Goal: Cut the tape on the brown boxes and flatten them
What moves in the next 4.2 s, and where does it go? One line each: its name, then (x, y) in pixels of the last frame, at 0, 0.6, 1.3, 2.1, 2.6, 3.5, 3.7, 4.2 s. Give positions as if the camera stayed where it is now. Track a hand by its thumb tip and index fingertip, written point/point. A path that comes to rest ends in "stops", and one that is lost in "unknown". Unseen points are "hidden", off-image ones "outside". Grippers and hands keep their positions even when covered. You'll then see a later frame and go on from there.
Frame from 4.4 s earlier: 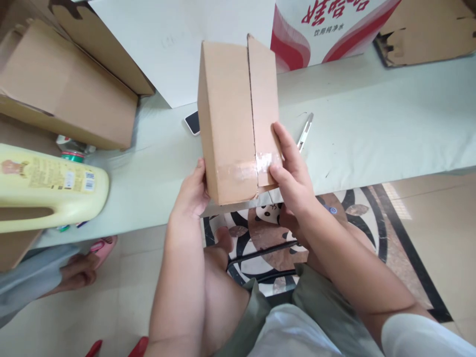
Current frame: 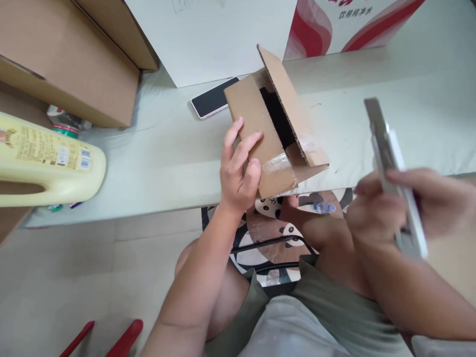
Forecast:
small brown cardboard box: (274, 129) (264, 131) (264, 133) (274, 138) (253, 147) (273, 169) (265, 165) (257, 121)
white utility knife: (396, 180) (312, 139) stops
left hand: (253, 165)/(261, 136) (192, 132)/(215, 134) (204, 142)/(203, 133) (202, 137)/(207, 135) (195, 142)/(198, 148) (201, 140)/(230, 149) (231, 154)/(229, 148) (197, 129)/(210, 129)
right hand: (360, 191)/(357, 182) (307, 165)/(306, 139) (300, 171)/(302, 157) (347, 143)/(328, 147) (344, 145)/(335, 160) (324, 146)/(327, 128) (326, 140)/(331, 129) (308, 152)/(307, 150)

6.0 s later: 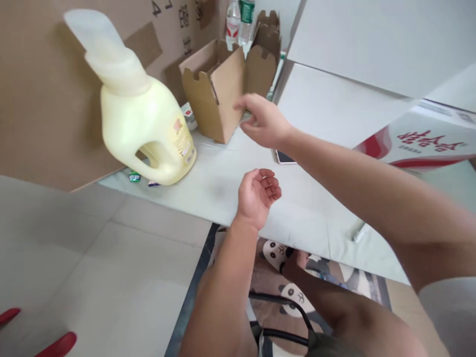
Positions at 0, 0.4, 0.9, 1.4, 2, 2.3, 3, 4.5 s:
small brown cardboard box: (214, 91) (241, 97) (306, 198) (306, 190) (313, 214) (324, 212) (320, 216) (306, 179)
left hand: (259, 169)/(270, 175) (246, 168)/(255, 173) (278, 174)/(282, 166) (313, 180)/(302, 183) (354, 250)/(333, 229) (366, 231)/(339, 209) (352, 215)/(342, 207) (305, 189)/(303, 185)
right hand: (247, 125)/(233, 112) (243, 109)/(241, 107) (402, 260)/(392, 248) (391, 225)/(400, 205) (418, 239)/(407, 228) (428, 241)/(426, 230) (429, 244)/(415, 244) (415, 239)/(419, 212)

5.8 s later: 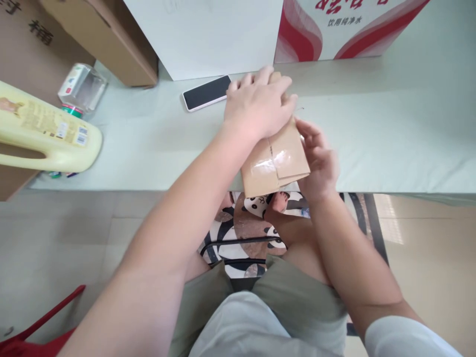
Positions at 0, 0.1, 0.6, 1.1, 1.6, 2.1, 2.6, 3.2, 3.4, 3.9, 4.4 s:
small brown cardboard box: (271, 141) (265, 140) (270, 140) (269, 141) (271, 139) (269, 138) (268, 141) (271, 139) (269, 138) (258, 131) (224, 132)
white utility knife: hidden (302, 142) (316, 145) (344, 227) (293, 220) (301, 226) (317, 223) (353, 232) (383, 213) (307, 142) (298, 143)
left hand: (289, 100)/(292, 87) (285, 100)/(288, 85) (288, 96)/(289, 86) (287, 101)/(291, 88) (288, 100)/(290, 87) (287, 100)/(288, 86) (285, 102)/(290, 88) (286, 88)/(288, 66) (284, 73)/(278, 59) (238, 61)/(246, 95) (179, 122)/(188, 125)
right hand: (306, 144)/(290, 126) (304, 141)/(296, 133) (318, 143)/(306, 134) (320, 200)/(308, 204) (281, 198)/(281, 213) (288, 201)/(291, 219) (296, 202)/(291, 209) (319, 206)/(308, 211) (370, 193)/(361, 195) (306, 162)/(300, 138) (272, 182)/(266, 160)

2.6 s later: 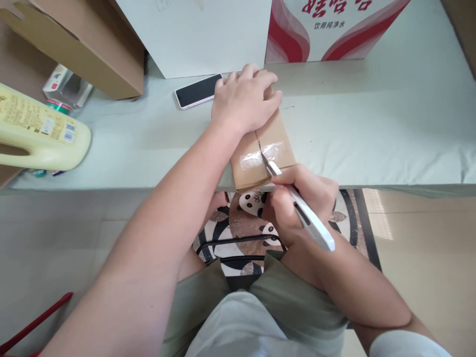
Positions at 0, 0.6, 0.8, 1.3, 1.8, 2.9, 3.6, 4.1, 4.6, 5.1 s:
small brown cardboard box: (260, 137) (262, 135) (260, 134) (249, 127) (215, 128) (221, 138) (202, 170) (196, 162) (221, 197) (236, 173)
white utility knife: (299, 203) (333, 209) (356, 191) (297, 137) (286, 139) stops
left hand: (274, 99)/(279, 86) (275, 85)/(276, 64) (272, 70)/(266, 57) (228, 58)/(237, 92) (170, 116)/(179, 121) (183, 170)/(173, 145) unknown
right hand: (284, 191)/(279, 197) (305, 193)/(295, 198) (349, 177)/(341, 179) (297, 158)/(291, 135) (264, 177)/(259, 157) (256, 165)/(264, 148) (277, 160)/(270, 171) (269, 160)/(268, 163) (261, 167)/(253, 155) (280, 142)/(290, 126)

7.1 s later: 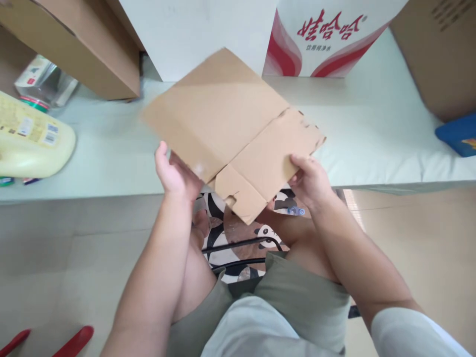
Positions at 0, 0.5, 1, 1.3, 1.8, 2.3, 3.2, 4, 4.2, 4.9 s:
small brown cardboard box: (234, 131) (455, 114) hidden hidden hidden hidden hidden hidden hidden hidden
small brown cardboard box: (78, 45) (78, 45) (78, 45) (78, 45) (62, 37) (193, 133) (236, 159) (239, 156) (226, 150) (239, 115)
left hand: (165, 137)/(185, 137) (183, 137)/(197, 139) (175, 133)/(191, 136) (143, 139)/(158, 141) (129, 150)/(133, 150) (86, 163)/(101, 157) (189, 132)/(174, 126) (185, 141)/(191, 132) (164, 136)/(170, 129) (175, 126)/(196, 146)
right hand: (289, 156)/(294, 164) (451, 142)/outside (371, 101)/(375, 96) (293, 86)/(291, 83) (40, 48)/(36, 49) (213, 120)/(224, 142) (293, 157)/(290, 137) (304, 150)/(283, 139) (292, 147)/(288, 133) (255, 169)/(274, 127)

